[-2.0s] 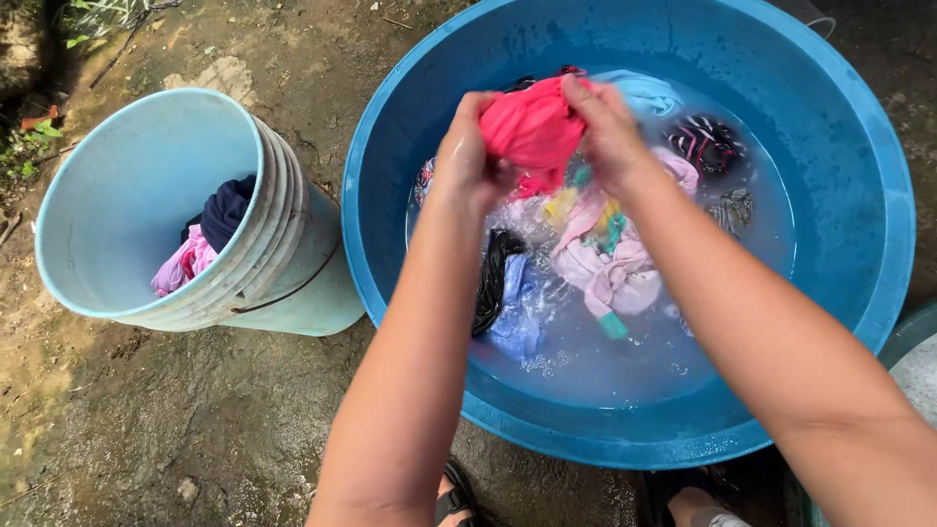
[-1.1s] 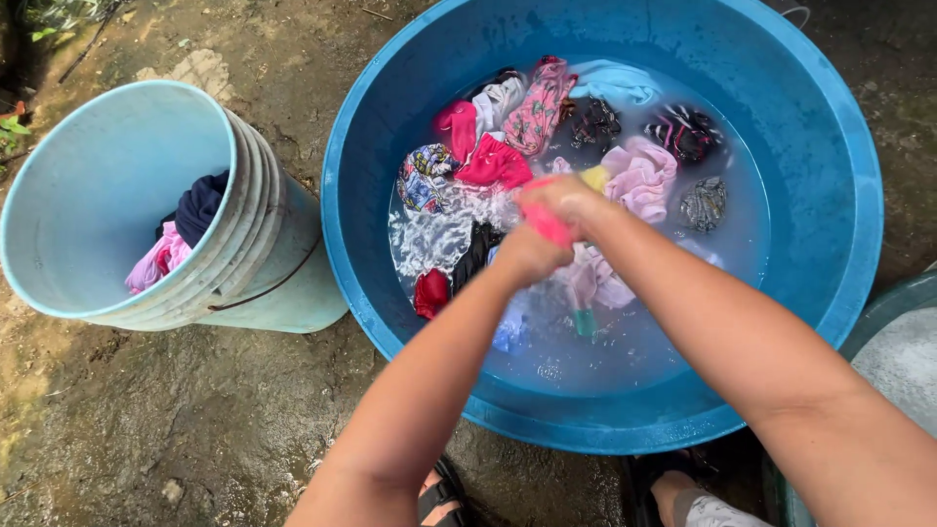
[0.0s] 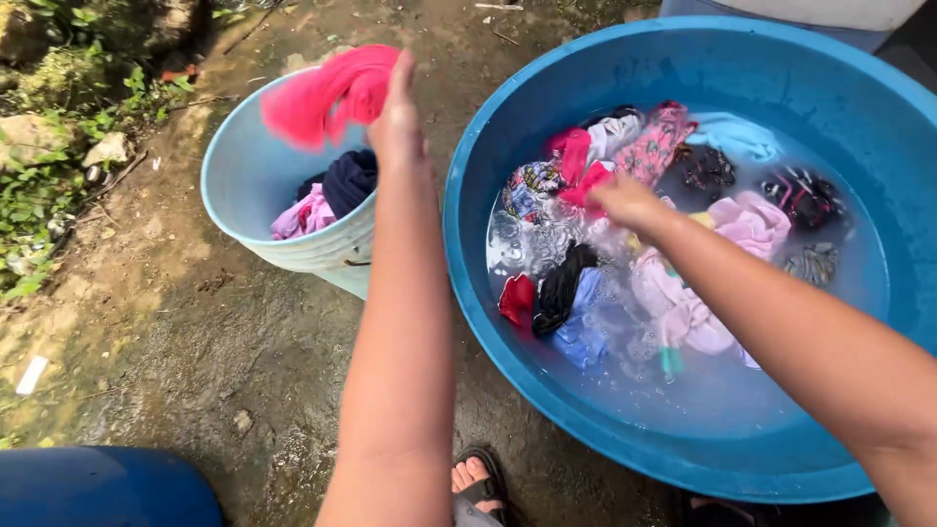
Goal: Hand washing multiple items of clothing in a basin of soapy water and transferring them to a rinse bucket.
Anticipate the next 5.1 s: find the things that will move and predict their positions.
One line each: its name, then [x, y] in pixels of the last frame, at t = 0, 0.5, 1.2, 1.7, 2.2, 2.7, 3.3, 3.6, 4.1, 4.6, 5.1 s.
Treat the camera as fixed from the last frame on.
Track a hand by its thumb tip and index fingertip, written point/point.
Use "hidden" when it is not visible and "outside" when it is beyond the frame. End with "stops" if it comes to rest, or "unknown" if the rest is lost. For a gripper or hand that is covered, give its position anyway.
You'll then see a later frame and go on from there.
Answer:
pale pink garment with teal trim: [676, 300] [676, 300] [684, 278] [679, 265] [650, 293] [598, 315] [688, 288] [776, 132] [695, 201] [705, 212] [710, 212]
left hand: [405, 63]/[397, 96] [602, 256]/[594, 253] [632, 215]/[641, 205] [559, 181]/[563, 176] [619, 284]/[608, 257] [619, 340]/[608, 308] [677, 220]/[660, 223] [766, 75]/[754, 109] [577, 231]/[587, 267] [646, 201]/[669, 193] [647, 180]/[674, 185]
right hand: [589, 196]/[597, 198] [686, 366]/[686, 362] [659, 355]/[661, 334] [717, 292]/[711, 296] [666, 297]/[677, 280] [666, 357]/[653, 325] [691, 282]/[727, 238] [642, 251]/[647, 223] [716, 199]/[695, 169] [757, 174]/[713, 173] [780, 174]/[720, 168]

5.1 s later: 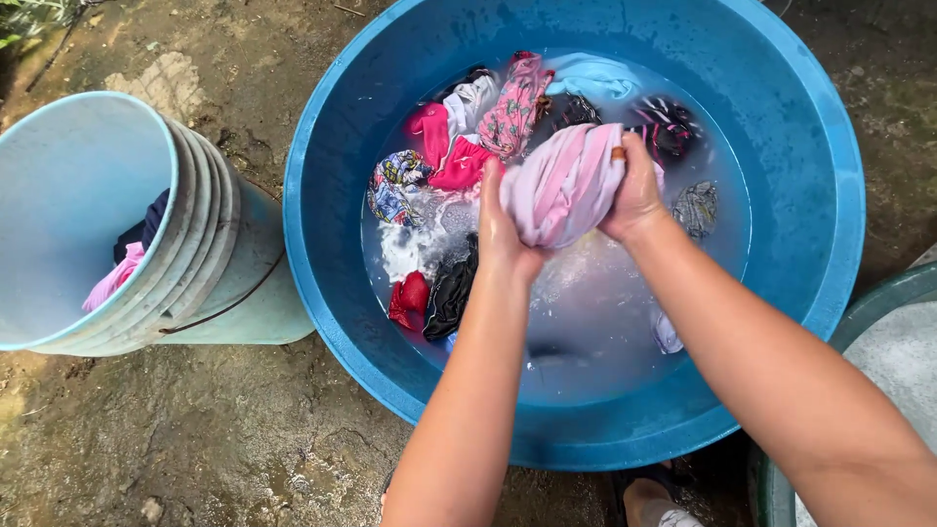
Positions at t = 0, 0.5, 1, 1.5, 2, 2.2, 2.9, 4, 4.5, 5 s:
pale pink garment with teal trim: [565, 184] [607, 219] [569, 313] [306, 140] [111, 238] stops
periwinkle blue garment: [452, 343] [452, 343] [452, 343] [452, 343] [452, 343] [393, 373] [519, 242] [508, 177] [519, 162] [529, 158]
left hand: [497, 162]/[530, 159] [607, 216]/[603, 200] [619, 365]/[624, 358] [320, 187]/[319, 170] [344, 198]/[333, 156] [487, 285]/[485, 253] [534, 303]/[526, 289] [505, 272]/[484, 287] [488, 242]/[473, 243] [521, 254]/[529, 260]
right hand: [627, 128]/[572, 131] [550, 178]/[533, 180] [530, 291]/[542, 310] [416, 170]/[426, 182] [522, 344]/[526, 337] [529, 318]/[545, 309] [589, 310]/[588, 283] [575, 290]/[580, 267] [624, 205]/[627, 197] [581, 243]/[578, 227]

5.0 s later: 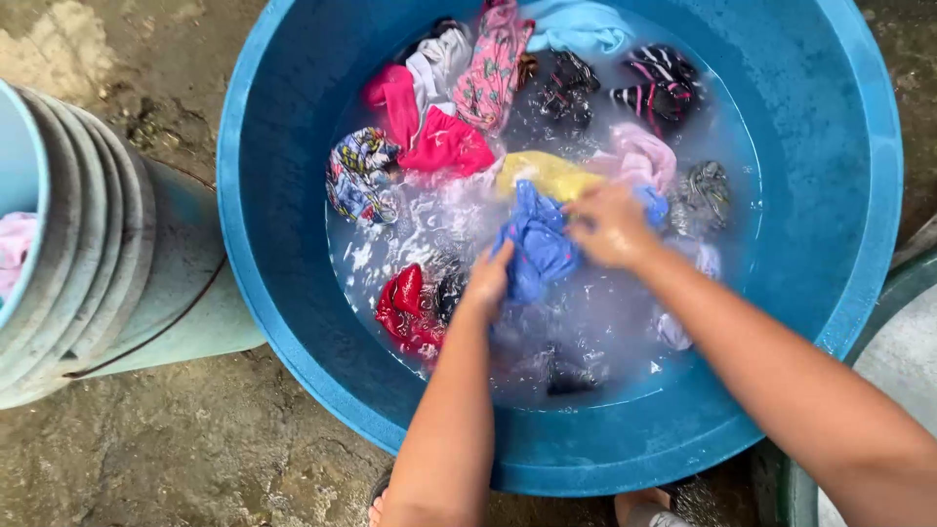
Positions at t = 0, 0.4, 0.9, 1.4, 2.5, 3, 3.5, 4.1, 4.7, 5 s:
periwinkle blue garment: [539, 244] [540, 268] [505, 234] [550, 196] [525, 298] [278, 286] outside outside stops
black garment: [534, 351] [534, 351] [534, 351] [534, 351] [534, 351] [534, 351] [534, 351] [557, 342] [533, 257] [521, 269]
left hand: [507, 241]/[516, 246] [493, 278]/[497, 286] [452, 183]/[457, 195] [498, 182]/[526, 177] [598, 352]/[605, 339] [528, 361]/[530, 352] [65, 279]/[8, 185] [530, 318]/[527, 291] [469, 211]/[476, 218] [481, 238]/[477, 237]
right hand: [575, 230]/[571, 211] [568, 303]/[551, 276] [553, 223]/[538, 208] [578, 165]/[553, 151] [496, 292]/[514, 312] [452, 295]/[458, 289] [473, 233]/[487, 218] [556, 321]/[559, 293] [614, 192]/[607, 199] [573, 262]/[579, 239]

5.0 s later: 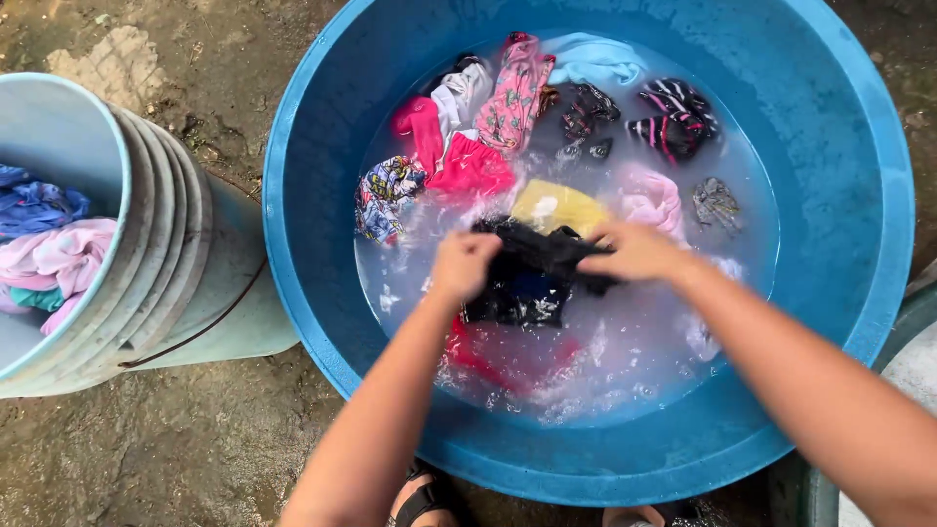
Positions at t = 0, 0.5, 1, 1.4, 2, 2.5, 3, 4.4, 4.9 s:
black garment: [533, 269] [543, 281] [581, 178] [562, 220] [559, 236] [566, 223] [620, 236] [98, 228] [98, 228]
dark red garment: [476, 356] [476, 356] [476, 356] [476, 356] [476, 356] [476, 356] [476, 356] [479, 318] [499, 317]
left hand: [495, 242]/[491, 242] [535, 337]/[529, 307] [495, 193]/[516, 187] [543, 207]/[569, 200] [522, 203]/[544, 203] [517, 184]/[527, 177] [621, 230]/[626, 225] [476, 318]/[480, 298] [482, 292]/[475, 296]
right hand: [582, 265]/[588, 245] [575, 295]/[577, 292] [661, 128]/[662, 110] [621, 185]/[573, 189] [564, 212]/[557, 207] [588, 211]/[566, 215] [573, 193]/[555, 194] [537, 377]/[531, 355] [527, 369]/[532, 350]

